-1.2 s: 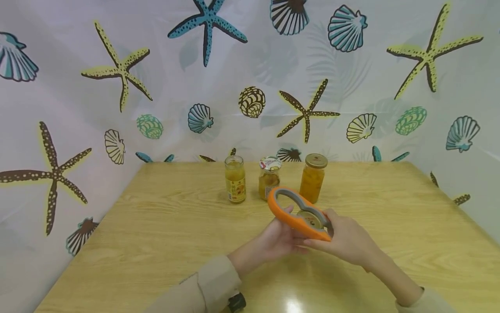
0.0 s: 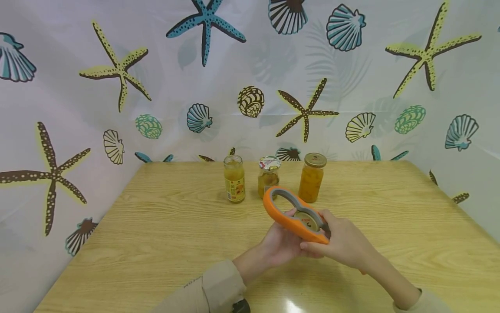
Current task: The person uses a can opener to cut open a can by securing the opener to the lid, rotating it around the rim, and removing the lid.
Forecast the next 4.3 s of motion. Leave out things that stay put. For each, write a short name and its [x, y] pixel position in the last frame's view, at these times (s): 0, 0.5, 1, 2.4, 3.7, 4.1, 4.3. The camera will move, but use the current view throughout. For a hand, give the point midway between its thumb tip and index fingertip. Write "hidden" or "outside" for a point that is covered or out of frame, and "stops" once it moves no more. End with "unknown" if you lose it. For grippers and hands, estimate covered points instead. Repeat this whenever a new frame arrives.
gold lid with white underside: [305, 221] [306, 221] [305, 220] [300, 231] [251, 213] [243, 213] [240, 213]
left hand: [308, 208] [308, 208] [308, 205] [306, 209] [258, 216] [250, 213] [247, 214]
right hand: [305, 228] [305, 229] [305, 219] [308, 223] [310, 217] stops

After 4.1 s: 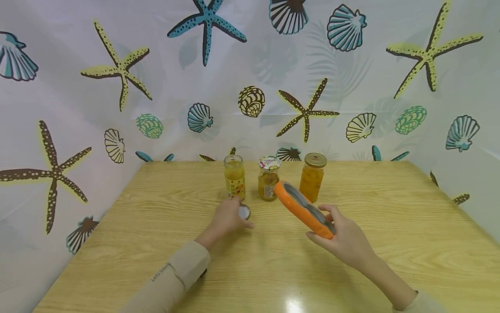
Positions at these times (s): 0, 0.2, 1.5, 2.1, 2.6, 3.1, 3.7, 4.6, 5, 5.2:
orange and gray jar opener: [309, 213] [309, 214] [309, 214] [308, 217] [318, 223] [324, 230] [328, 232] stops
gold lid with white underside: [243, 212] [240, 213] [237, 219] stops
left hand: [250, 212] [247, 214] [243, 218] [244, 218] [255, 209] [267, 184] [271, 176] stops
right hand: [311, 218] [310, 218] [310, 219] [311, 222] [325, 226] [333, 234] [334, 237] stops

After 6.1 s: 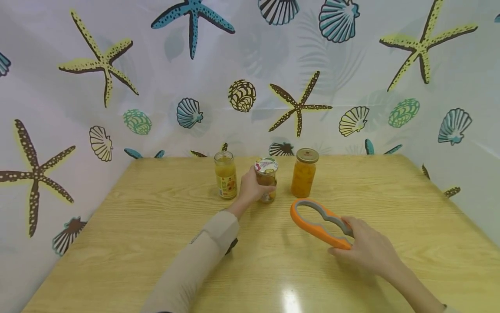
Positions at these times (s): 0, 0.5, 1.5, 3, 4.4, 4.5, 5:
orange and gray jar opener: [324, 226] [323, 226] [325, 225] [323, 218] [288, 201] [287, 201] [282, 201]
short glass jar of fruit: [266, 185] [266, 190] [269, 207] [274, 225] stops
white patterned lid: [266, 165] [266, 171] [270, 186] [276, 204] stops
left hand: [268, 175] [268, 180] [272, 196] [279, 213] [280, 219] stops
right hand: [331, 231] [329, 232] [331, 231] [329, 223] [291, 206] [290, 206] [287, 207]

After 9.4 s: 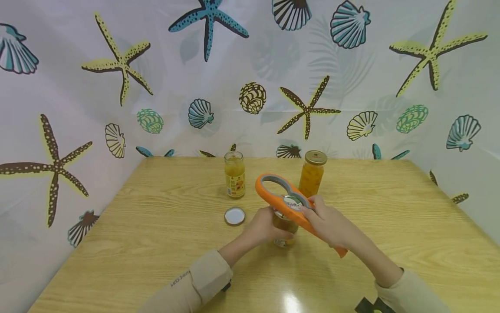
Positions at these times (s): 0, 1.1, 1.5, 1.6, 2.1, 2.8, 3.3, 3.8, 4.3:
right hand: [302, 204] [302, 205] [300, 206] [300, 207] [300, 207] [293, 206] [294, 214] [294, 197] [295, 197]

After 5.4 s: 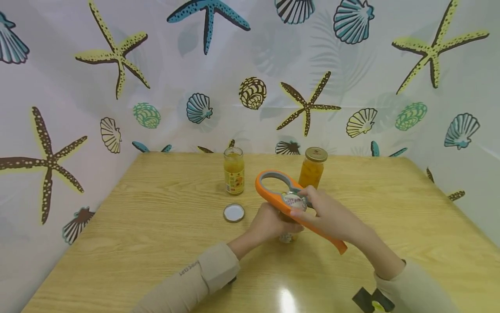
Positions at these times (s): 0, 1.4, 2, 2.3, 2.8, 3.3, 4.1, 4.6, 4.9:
orange and gray jar opener: [291, 200] [290, 199] [291, 197] [292, 197] [293, 202] [293, 202] [302, 194] [317, 193] [323, 192]
short glass jar of fruit: [288, 226] [287, 227] [289, 226] [291, 226] [291, 227] [291, 227] [293, 226] [291, 214] [288, 206]
white patterned lid: [294, 202] [292, 200] [295, 201] [296, 202] [297, 203] [298, 204] [307, 197] [322, 196] [328, 195]
left hand: [298, 212] [297, 207] [298, 209] [300, 207] [302, 210] [302, 212] [302, 214] [299, 207] [294, 202]
right hand: [294, 204] [293, 218] [296, 210] [297, 212] [301, 213] [302, 210] [308, 202] [321, 201] [325, 202]

